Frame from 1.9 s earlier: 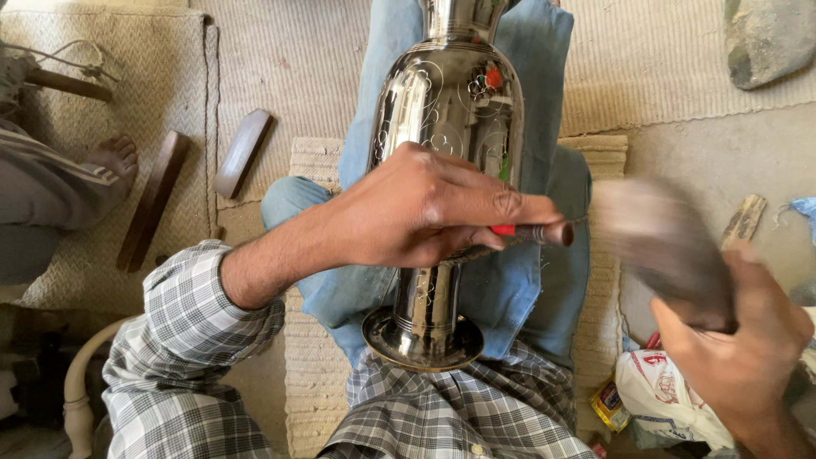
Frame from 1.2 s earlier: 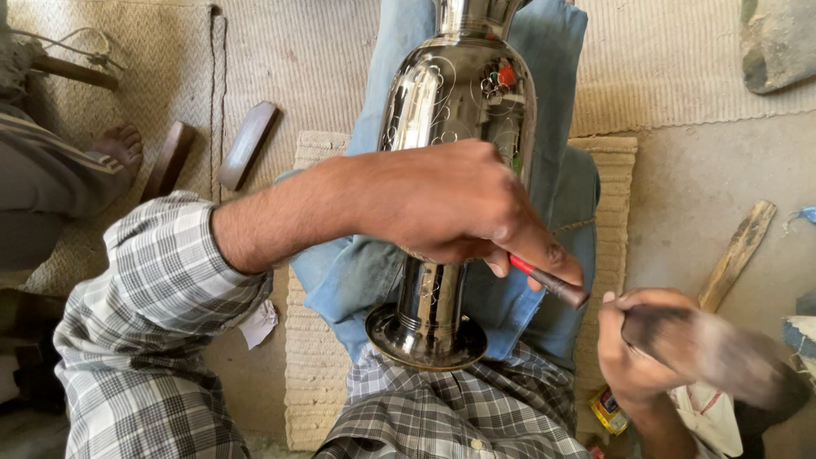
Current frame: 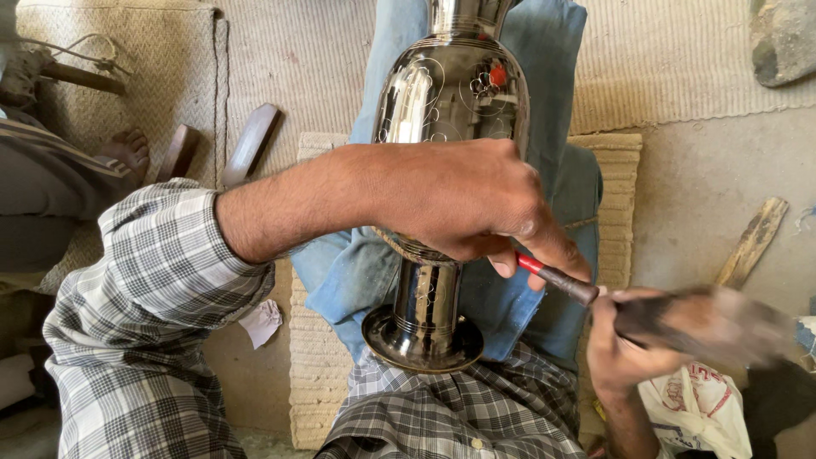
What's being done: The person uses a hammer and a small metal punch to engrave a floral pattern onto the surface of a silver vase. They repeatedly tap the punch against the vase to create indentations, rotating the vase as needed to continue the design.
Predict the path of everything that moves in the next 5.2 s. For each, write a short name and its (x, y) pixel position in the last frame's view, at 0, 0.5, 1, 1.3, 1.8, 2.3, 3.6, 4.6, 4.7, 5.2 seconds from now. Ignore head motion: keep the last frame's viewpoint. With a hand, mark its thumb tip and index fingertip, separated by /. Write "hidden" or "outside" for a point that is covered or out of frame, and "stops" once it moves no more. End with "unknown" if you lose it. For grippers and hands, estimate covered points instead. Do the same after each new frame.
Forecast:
dark wooden mallet block: (701, 326) (720, 369) (646, 283) (669, 222) (566, 236) (570, 236) (626, 248) (575, 89) (547, 81) (552, 108)
metal punch with red band: (546, 273) (544, 275) (545, 253) (438, 190) hidden hidden (447, 184) (420, 182) (418, 187) (445, 173)
left hand: (514, 281)/(602, 289) (518, 278)/(588, 289) (511, 250)/(584, 240) (453, 204)/(435, 163) (431, 227)/(398, 207) (431, 247)/(402, 200) (453, 206)/(474, 193) (447, 192)/(385, 148) (444, 197)/(382, 156) (458, 192)/(431, 150)
right hand: (615, 301)/(690, 293) (619, 289)/(654, 297) (623, 283)/(668, 267) (641, 255)/(719, 230) (711, 263)/(635, 188) (759, 263)/(632, 195) (645, 286)/(684, 236) (646, 156)/(686, 24) (663, 148)/(674, 8) (710, 149)/(602, 78)

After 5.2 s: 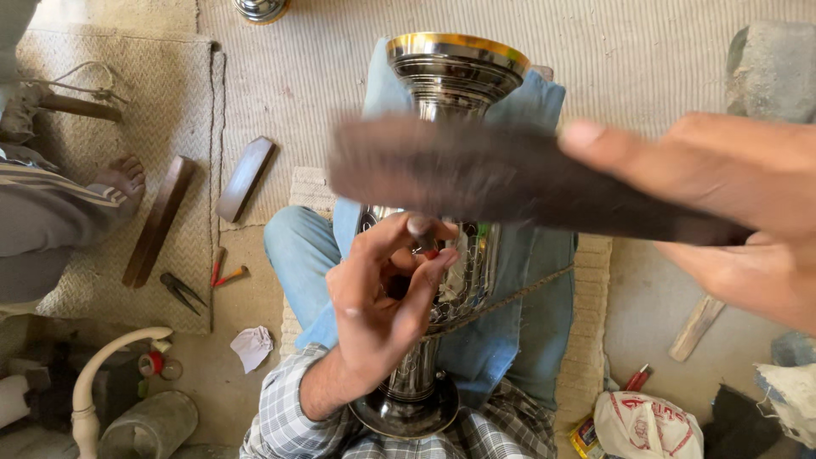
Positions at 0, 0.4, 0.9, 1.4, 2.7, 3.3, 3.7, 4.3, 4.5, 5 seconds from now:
dark wooden mallet block: (529, 181) (607, 147) (578, 226) (611, 320) (654, 283) (606, 190) (710, 245) (608, 350) (598, 359) (639, 414)
metal punch with red band: (427, 244) (454, 230) (457, 249) (493, 236) (512, 266) (449, 233) (500, 256) (526, 304) (524, 317) (513, 338)
left hand: (439, 259)/(414, 225) (455, 255)/(452, 195) (458, 266)/(472, 210) (484, 266)/(518, 215) (484, 275)/(551, 248) (449, 258)/(453, 203) (497, 275)/(533, 238) (489, 321)/(570, 306) (490, 326)/(572, 329) (478, 343)/(560, 368)
right hand: (671, 229)/(573, 167) (666, 246)/(634, 137) (658, 265)/(610, 178) (563, 380)/(610, 312) (618, 342)/(656, 297) (679, 258)/(670, 164) (628, 311)/(677, 285) (581, 378)/(637, 376) (565, 372)/(625, 378) (572, 390)/(652, 386)

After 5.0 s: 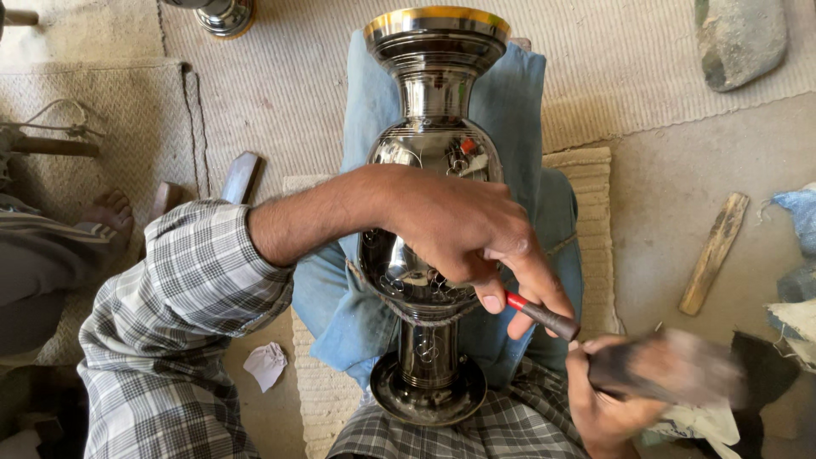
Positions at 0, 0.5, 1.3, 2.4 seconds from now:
dark wooden mallet block: (663, 370) (632, 391) (704, 291) (575, 158)
metal punch with red band: (530, 310) (524, 324) (531, 276) (451, 217)
left hand: (497, 320)/(582, 333) (485, 319)/(552, 349) (497, 282)/(572, 267) (457, 238)/(455, 181)
right hand: (593, 357)/(671, 340) (588, 342)/(617, 351) (613, 324)/(711, 283) (676, 199)/(616, 111)

